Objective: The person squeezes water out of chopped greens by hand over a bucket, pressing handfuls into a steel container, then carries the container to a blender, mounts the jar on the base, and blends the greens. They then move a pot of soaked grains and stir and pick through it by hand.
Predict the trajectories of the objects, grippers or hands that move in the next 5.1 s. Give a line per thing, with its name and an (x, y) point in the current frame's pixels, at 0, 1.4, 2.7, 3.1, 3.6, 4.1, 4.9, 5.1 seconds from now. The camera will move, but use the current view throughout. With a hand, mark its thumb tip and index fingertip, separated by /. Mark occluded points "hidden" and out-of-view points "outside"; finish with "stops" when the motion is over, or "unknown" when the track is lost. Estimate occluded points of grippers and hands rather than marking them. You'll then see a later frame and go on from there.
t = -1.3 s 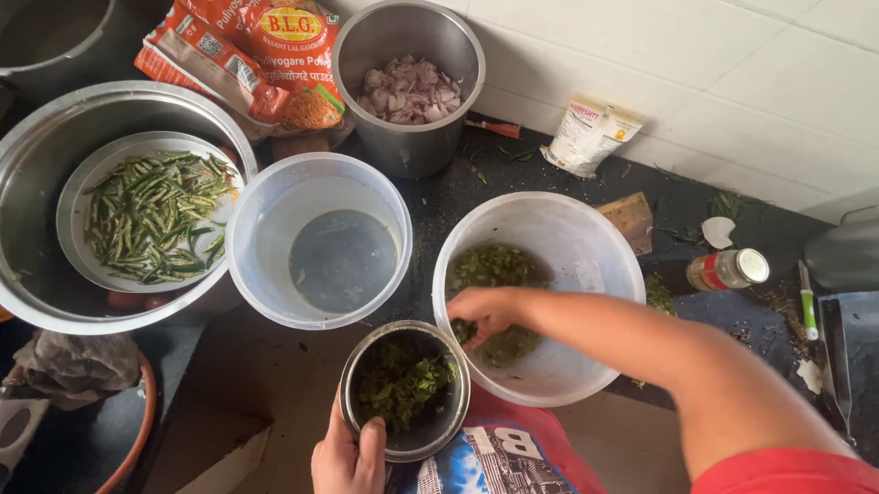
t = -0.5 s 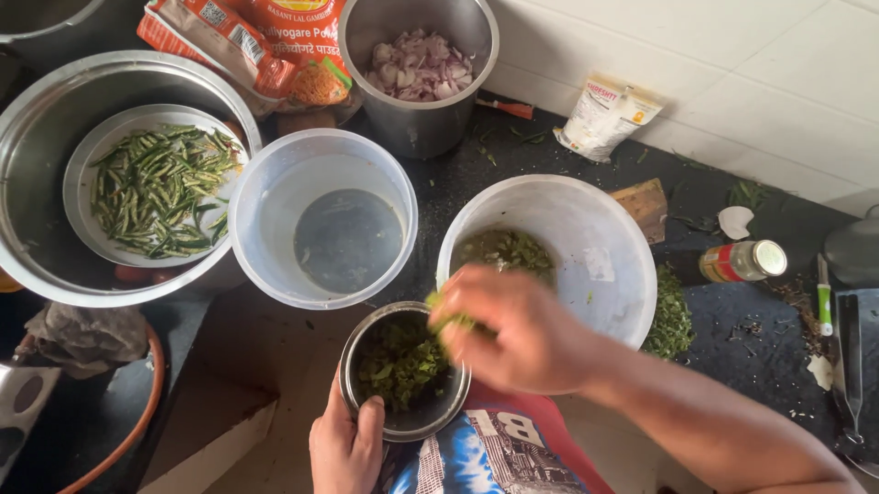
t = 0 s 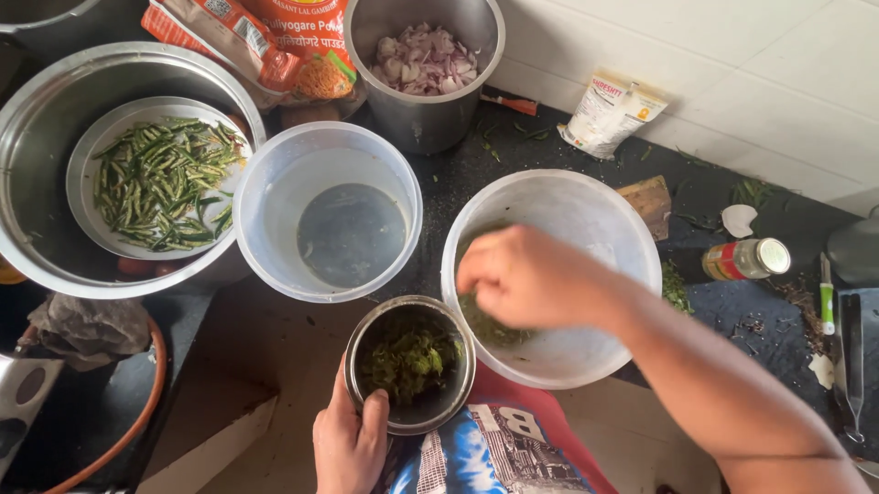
chopped greens: (408, 361) (405, 363) (391, 374) (406, 359) stops
right hand: (484, 287)/(467, 289) (476, 324)/(487, 317) (416, 374)/(390, 355) (498, 260)/(497, 258) (478, 266)/(477, 236) (453, 273)/(462, 269) (460, 293)/(462, 301) (477, 272)/(478, 273)

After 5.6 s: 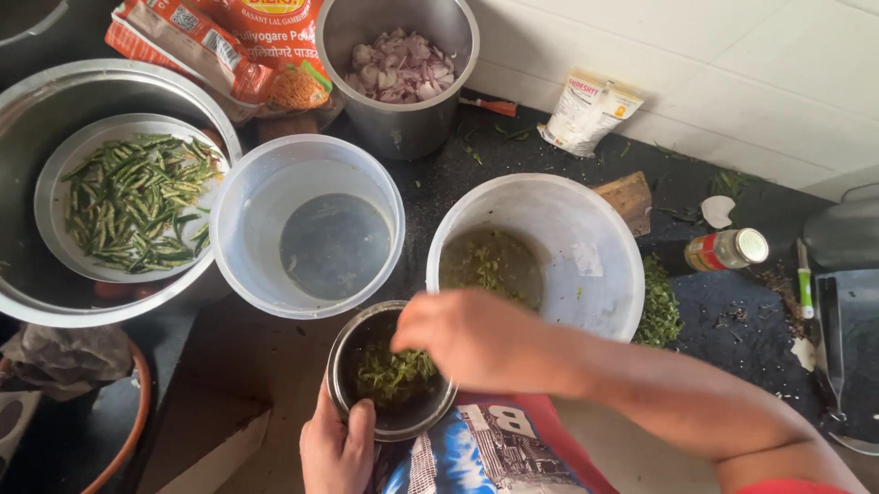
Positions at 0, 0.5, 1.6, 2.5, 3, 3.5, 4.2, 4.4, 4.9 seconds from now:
right hand: (429, 348)/(400, 346) (478, 264)/(480, 240) (464, 299)/(466, 305) (479, 245)/(467, 246) (493, 270)/(493, 265) (465, 342)/(477, 344) (470, 299)/(461, 286) (407, 377)/(399, 362) (484, 266)/(469, 272)

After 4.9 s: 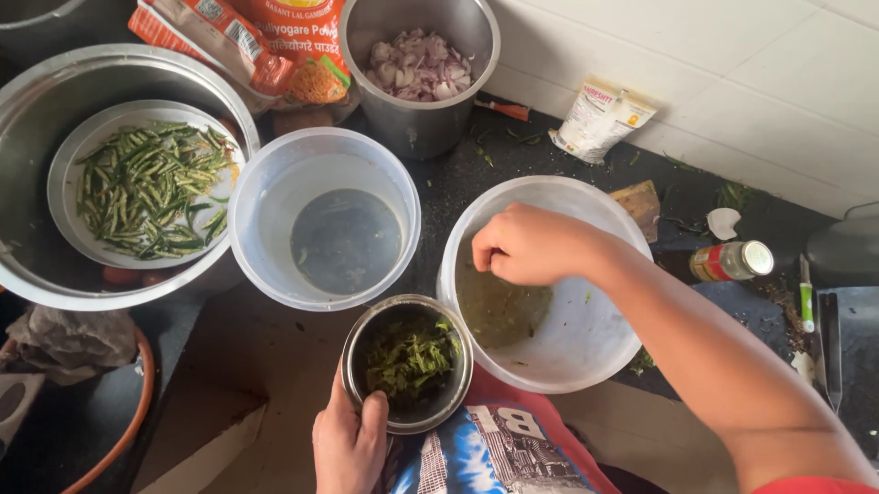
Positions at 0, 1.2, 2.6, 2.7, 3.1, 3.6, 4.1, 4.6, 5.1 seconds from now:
steel blender jar: (408, 364) (403, 367) (404, 364) (403, 364) (413, 365) (413, 370) (400, 411) outside outside
chopped greens: (409, 360) (407, 360) (409, 359) (408, 359) (415, 360) (412, 370) (401, 428) outside outside
left hand: (375, 396)/(353, 346) (371, 398)/(348, 349) (375, 393)/(353, 349) (374, 394)/(352, 349) (378, 394)/(359, 344) (378, 397)/(356, 345) (387, 457)/(339, 425) outside outside
right hand: (501, 262)/(485, 269) (503, 353)/(514, 355) (489, 265)/(497, 240) (480, 256)/(494, 238) (446, 297)/(443, 300) (487, 266)/(492, 264) (394, 430)/(365, 427) outside outside

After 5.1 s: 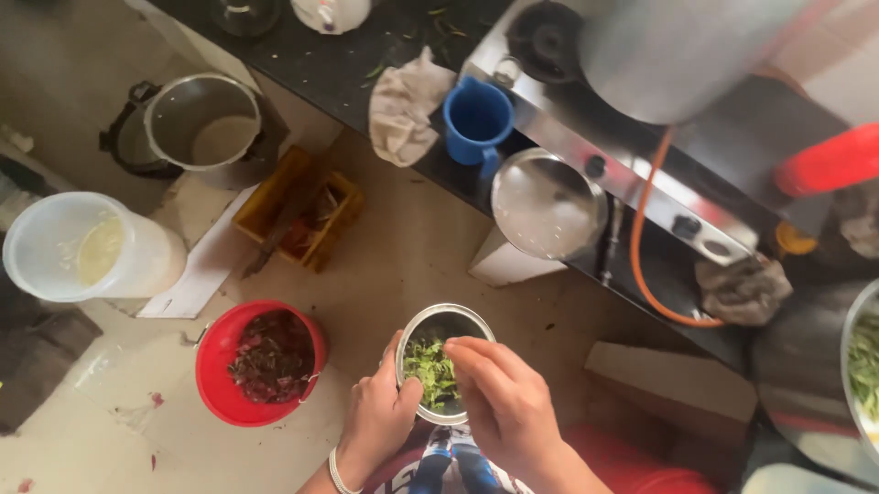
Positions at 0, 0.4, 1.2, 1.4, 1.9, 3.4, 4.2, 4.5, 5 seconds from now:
steel blender jar: (442, 362) (370, 258) (252, 53) (231, 37) (227, 29) (208, 66) stops
chopped greens: (430, 372) (357, 279) (261, 71) (240, 55) (237, 50) (225, 88) stops
blue plastic mug: (477, 121) (477, 121) (436, 160) (356, 109) (309, 45) (413, 147) (379, 151) (371, 167) (365, 156)
left hand: (411, 378)/(402, 323) (353, 300)/(351, 293) (264, 122)/(264, 114) (244, 100)/(241, 86) (243, 94)/(238, 72) (198, 261)/(202, 269) (199, 360)/(204, 368) (196, 354)/(203, 357) (218, 366)/(225, 369)
right hand: (462, 377)/(451, 353) (379, 278)/(348, 250) (443, 169)/(443, 195) (365, 93)/(387, 117) (256, 32)/(298, 34) (432, 112)/(434, 136) (347, 144)/(357, 145) (362, 145)/(365, 172) (342, 131)/(342, 124)

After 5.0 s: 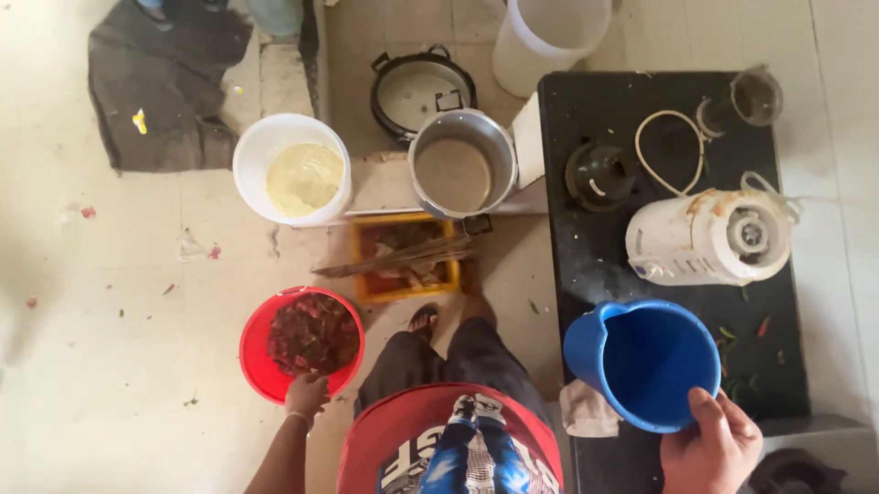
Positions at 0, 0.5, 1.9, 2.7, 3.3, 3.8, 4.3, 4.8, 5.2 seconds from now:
steel blender jar: (623, 281) (623, 281) (623, 281) (623, 281) (561, 285) (597, 248) (764, 172) (685, 99) (684, 105)
chopped greens: (606, 286) (606, 286) (606, 286) (606, 286) (551, 282) (584, 251) (736, 165) (664, 102) (664, 104)
blue plastic mug: (648, 362) (728, 317) (677, 134) stops
left hand: (327, 377)/(328, 378) (334, 365)/(336, 365) (353, 406)/(356, 389) (352, 293)/(347, 290) (338, 195)/(334, 190) (303, 230)/(302, 233) (300, 232)/(297, 238) (309, 245)/(310, 255) (399, 115)/(390, 93)
right hand: (698, 394)/(692, 379) (772, 372)/(759, 357) (750, 204)/(738, 204) (694, 310)/(699, 294) (522, 315)/(489, 327) (594, 299)/(580, 295) (834, 221)/(767, 209) (750, 70)/(707, 78) (745, 82)/(710, 88)

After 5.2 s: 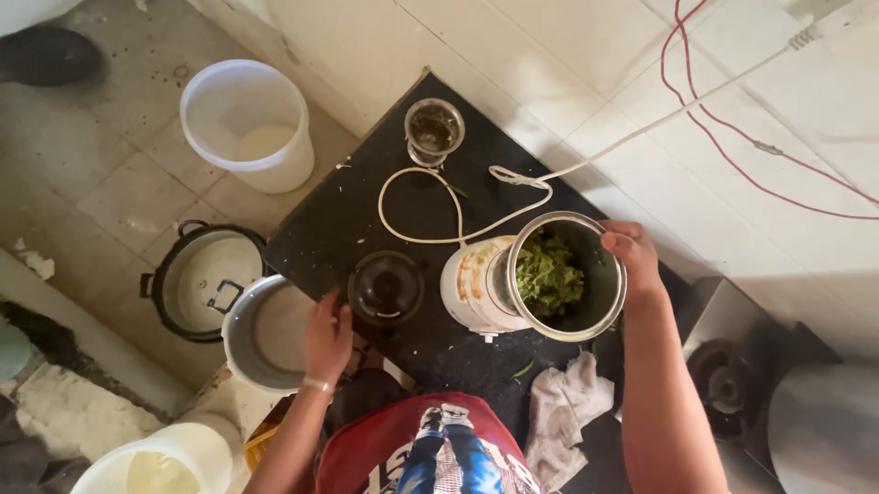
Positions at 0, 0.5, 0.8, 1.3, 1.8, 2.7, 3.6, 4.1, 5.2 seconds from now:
steel blender jar: (560, 276) (554, 269) (551, 266) (531, 276) (565, 317) stops
chopped greens: (547, 274) (540, 266) (537, 265) (518, 276) (543, 284) hidden hidden hidden hidden
dark domed blender lid: (385, 287) (385, 287) (381, 295) (385, 338) (405, 361) (583, 320) (571, 302) (578, 309) (633, 323)
left hand: (346, 308)/(336, 290) (345, 282)/(346, 260) (342, 299)/(336, 288) (366, 352)/(351, 350) (360, 390)/(343, 365) (540, 290)/(518, 292) (562, 307)/(546, 238) (563, 310)/(545, 243) (653, 314)/(656, 276)
right hand: (607, 241)/(587, 239) (627, 251)/(606, 252) (608, 256)/(609, 241) (608, 267)/(596, 262) (721, 333)/(710, 305) (642, 262)/(626, 269) (625, 250)/(592, 241) (656, 291)/(625, 269) (645, 308)/(646, 301)

